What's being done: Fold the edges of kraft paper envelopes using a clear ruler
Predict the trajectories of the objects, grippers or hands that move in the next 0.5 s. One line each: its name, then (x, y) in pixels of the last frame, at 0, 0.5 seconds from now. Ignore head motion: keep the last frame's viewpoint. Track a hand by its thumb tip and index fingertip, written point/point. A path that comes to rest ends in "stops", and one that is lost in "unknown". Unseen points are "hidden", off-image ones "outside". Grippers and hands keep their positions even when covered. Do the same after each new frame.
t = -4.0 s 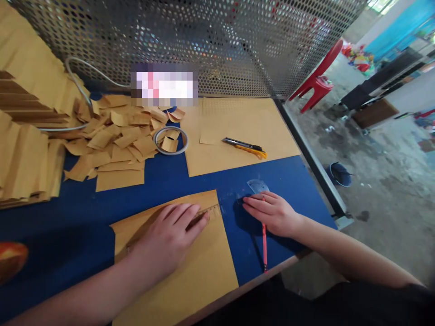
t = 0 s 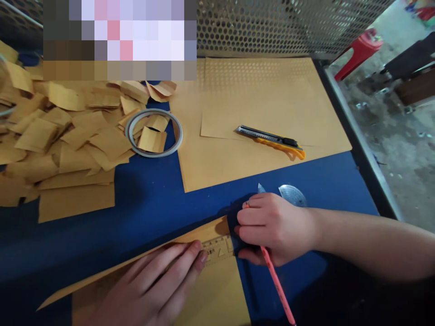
left hand: (185, 290)/(214, 258) (167, 284)/(212, 255)

